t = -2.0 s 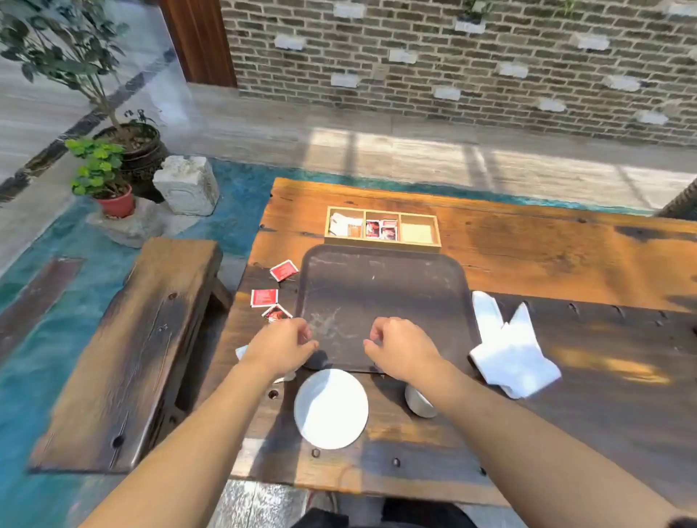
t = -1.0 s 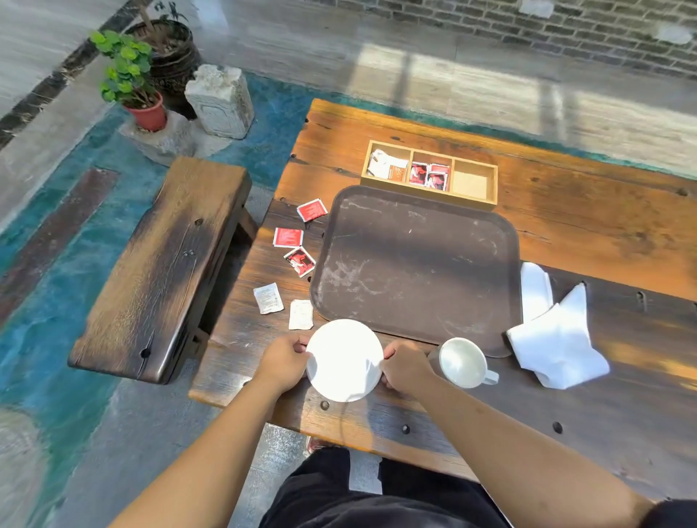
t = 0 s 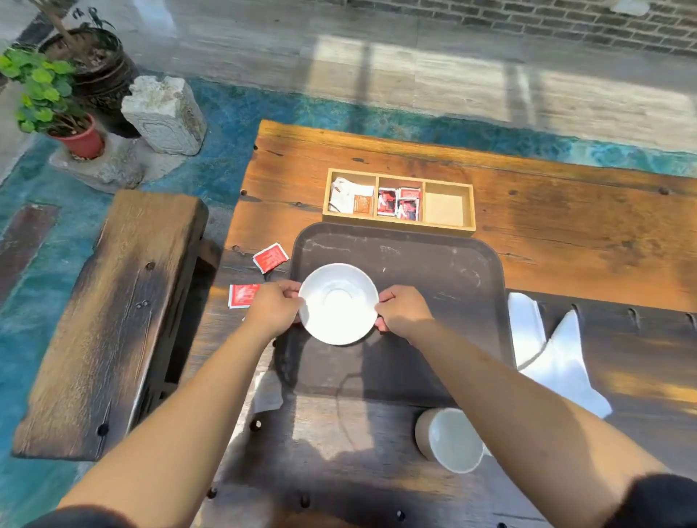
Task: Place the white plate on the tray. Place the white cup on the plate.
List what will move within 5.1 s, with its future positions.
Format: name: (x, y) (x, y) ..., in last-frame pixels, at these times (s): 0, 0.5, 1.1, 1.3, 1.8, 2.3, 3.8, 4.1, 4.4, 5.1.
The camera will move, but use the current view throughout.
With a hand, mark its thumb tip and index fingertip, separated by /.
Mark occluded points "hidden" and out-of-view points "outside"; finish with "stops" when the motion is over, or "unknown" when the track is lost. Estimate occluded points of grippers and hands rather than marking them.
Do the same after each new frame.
white plate: (339, 304) (338, 276) (339, 274) (337, 285) stops
white cup: (451, 439) (451, 439) (451, 439) (451, 439) (451, 439) (452, 443) (348, 287) (339, 270) stops
left hand: (296, 306)/(304, 293) (299, 279)/(314, 265) (315, 287)/(313, 274) (328, 307)/(326, 299) (370, 391)/(368, 367) (383, 458)/(385, 399) (350, 391)/(333, 329) (346, 384)/(334, 329) (342, 384)/(334, 330) (328, 313)/(311, 309)
right hand: (386, 312)/(376, 312) (381, 289)/(371, 292) (379, 288)/(377, 285) (395, 306)/(392, 307) (471, 392)/(477, 409) (491, 452)/(503, 476) (376, 291)/(376, 305) (368, 276)/(365, 286) (365, 272)/(363, 281) (365, 268)/(367, 279)

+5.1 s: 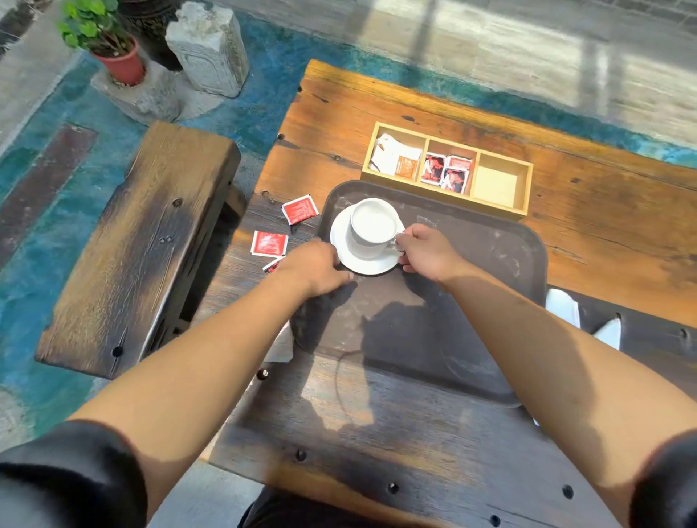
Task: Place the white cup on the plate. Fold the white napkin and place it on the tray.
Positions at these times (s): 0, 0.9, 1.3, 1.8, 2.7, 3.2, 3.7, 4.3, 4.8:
white cloth napkin: (575, 318) (575, 318) (575, 318) (575, 318) (575, 318) (557, 364) (566, 366) (536, 345) (468, 348)
left hand: (354, 275)/(335, 268) (378, 253)/(369, 205) (385, 251)/(367, 206) (372, 257)/(356, 213) (498, 383)/(491, 373) (566, 397)/(560, 365) (609, 403)/(600, 406) (585, 367)/(593, 380) (442, 322)/(454, 319)
right hand: (400, 234)/(400, 247) (374, 249)/(390, 220) (380, 248)/(392, 213) (392, 251)/(398, 216) (534, 384)/(531, 374) (585, 441)/(583, 417) (611, 425)/(641, 388) (572, 407)/(608, 324) (519, 334)/(536, 352)

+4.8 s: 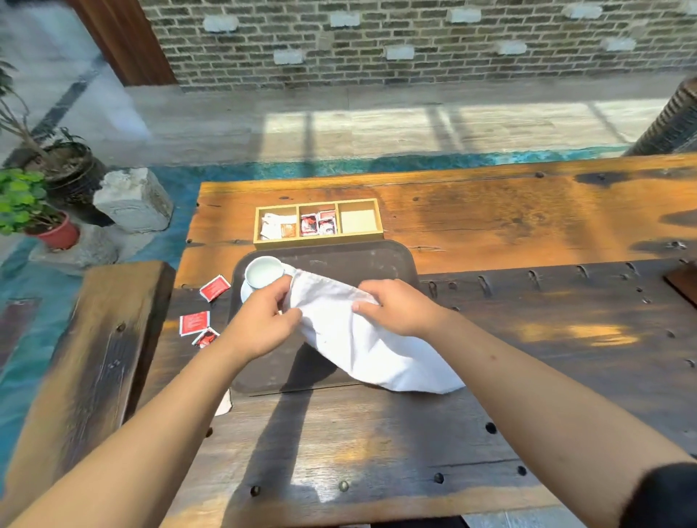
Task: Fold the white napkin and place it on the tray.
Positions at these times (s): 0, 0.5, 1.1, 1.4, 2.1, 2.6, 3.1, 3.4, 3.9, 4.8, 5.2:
white cloth napkin: (365, 340) (358, 341) (353, 241) (339, 270) (347, 396) (353, 391) (356, 384) (357, 383) (356, 388) (340, 371) (328, 369)
left hand: (295, 312)/(301, 307) (273, 279)/(271, 288) (244, 173)/(243, 179) (245, 256)/(245, 261) (239, 451)/(235, 457) (277, 360)/(274, 365) (295, 322)/(294, 328) (294, 312)/(295, 315) (367, 379)/(366, 377) (427, 416)/(400, 415) (355, 399)/(350, 410)
right hand: (355, 303)/(371, 311) (380, 325)/(397, 317) (422, 191)/(428, 201) (409, 257)/(420, 256) (413, 489)/(428, 499) (421, 400)/(428, 406) (430, 343)/(434, 351) (428, 334)/(431, 340) (434, 345)/(439, 348) (415, 339)/(407, 339) (373, 317)/(375, 321)

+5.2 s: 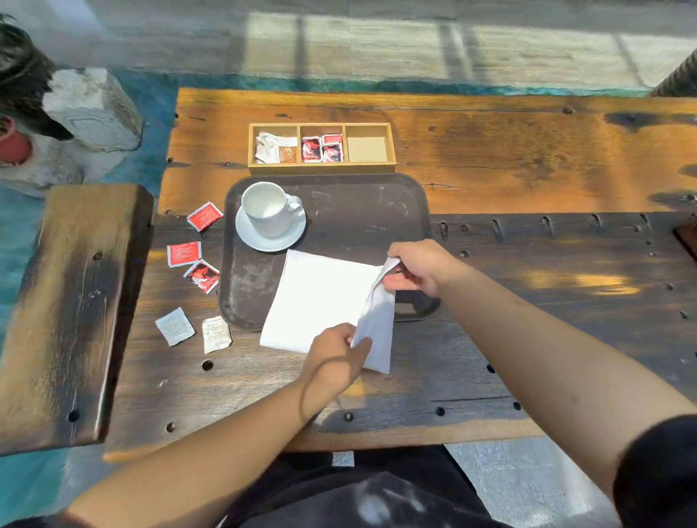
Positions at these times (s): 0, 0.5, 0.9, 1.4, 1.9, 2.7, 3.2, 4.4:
white cloth napkin: (330, 307) (313, 306) (302, 307) (299, 302) (312, 305) (318, 296) (320, 291) (319, 285)
left hand: (367, 338)/(361, 349) (276, 323)/(272, 334) (257, 322)/(257, 334) (257, 331)/(253, 324) (271, 343)/(267, 332) (295, 333)/(295, 318) (282, 294)/(271, 311) (315, 297)/(305, 274)
right hand: (388, 256)/(389, 260) (309, 244)/(312, 250) (296, 251)/(294, 250) (311, 273)/(313, 281) (363, 339)/(350, 317) (362, 310)/(353, 315) (358, 281)/(370, 296) (351, 275)/(358, 282)

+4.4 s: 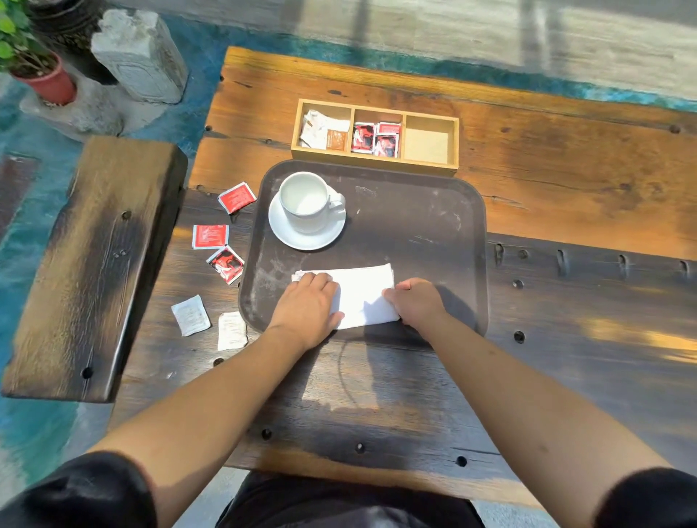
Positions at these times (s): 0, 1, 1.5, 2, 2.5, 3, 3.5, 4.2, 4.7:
white cloth napkin: (348, 296) (293, 296) (292, 292) (312, 296) (339, 291) (366, 291) (392, 265) (409, 234) (405, 236)
left hand: (344, 310)/(335, 281) (266, 276)/(279, 299) (278, 299)/(274, 309) (293, 298)/(292, 292) (328, 285)/(314, 305) (351, 281)/(348, 285) (382, 237)/(382, 250) (397, 221)/(387, 213) (390, 236)/(392, 211)
right hand: (386, 290)/(392, 299) (287, 289)/(301, 292) (290, 313)/(285, 311) (320, 283)/(328, 273) (352, 309)/(355, 293) (375, 288)/(372, 286) (410, 256)/(399, 258) (427, 227)/(433, 235) (419, 244)/(422, 216)

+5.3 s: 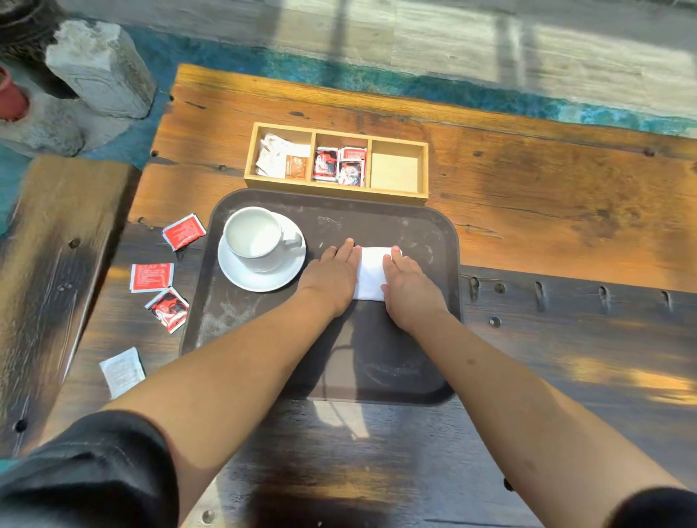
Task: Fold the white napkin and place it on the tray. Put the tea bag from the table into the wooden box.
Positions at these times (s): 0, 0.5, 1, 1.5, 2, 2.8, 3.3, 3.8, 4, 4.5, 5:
red tea bags: (163, 275) (163, 275) (163, 275) (163, 275) (155, 274) (184, 242) (180, 244) (154, 232) (198, 180) (340, 140) (339, 165)
white tea bags: (123, 371) (123, 371) (123, 371) (118, 370) (114, 352) (116, 327) (109, 330) (110, 294) (145, 234) (262, 148) (290, 160)
left hand: (350, 273)/(356, 241) (290, 317)/(289, 311) (177, 396)/(137, 360) (148, 375)/(125, 359) (134, 368)/(110, 337) (129, 329)/(135, 321) (121, 337)/(118, 323) (115, 297)/(118, 291) (149, 239)/(151, 234) (258, 157)/(259, 151) (289, 169)/(287, 149)
right hand: (387, 282)/(388, 251) (349, 302)/(354, 301) (212, 333)/(217, 327) (142, 323)/(172, 304) (159, 309)/(149, 281) (175, 258)/(180, 226) (177, 253)/(176, 237) (143, 239)/(149, 237) (192, 187)/(191, 186) (334, 144)/(331, 138) (339, 170)/(344, 151)

